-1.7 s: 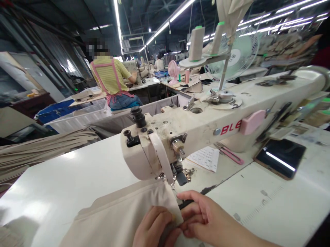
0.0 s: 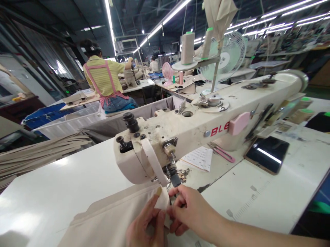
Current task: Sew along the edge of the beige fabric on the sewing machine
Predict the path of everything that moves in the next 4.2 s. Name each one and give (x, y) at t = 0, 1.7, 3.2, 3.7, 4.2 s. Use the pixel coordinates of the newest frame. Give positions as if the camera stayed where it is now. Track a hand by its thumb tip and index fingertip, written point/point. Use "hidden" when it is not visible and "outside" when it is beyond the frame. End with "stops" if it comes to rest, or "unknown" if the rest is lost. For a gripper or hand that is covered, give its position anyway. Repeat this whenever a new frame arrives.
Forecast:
beige fabric piece: (118, 218) (122, 219) hidden (138, 219) (136, 220)
right hand: (168, 212)/(168, 199) (172, 231)/(173, 239) (174, 206)/(159, 196) (178, 233)/(167, 215) (167, 211)/(170, 218)

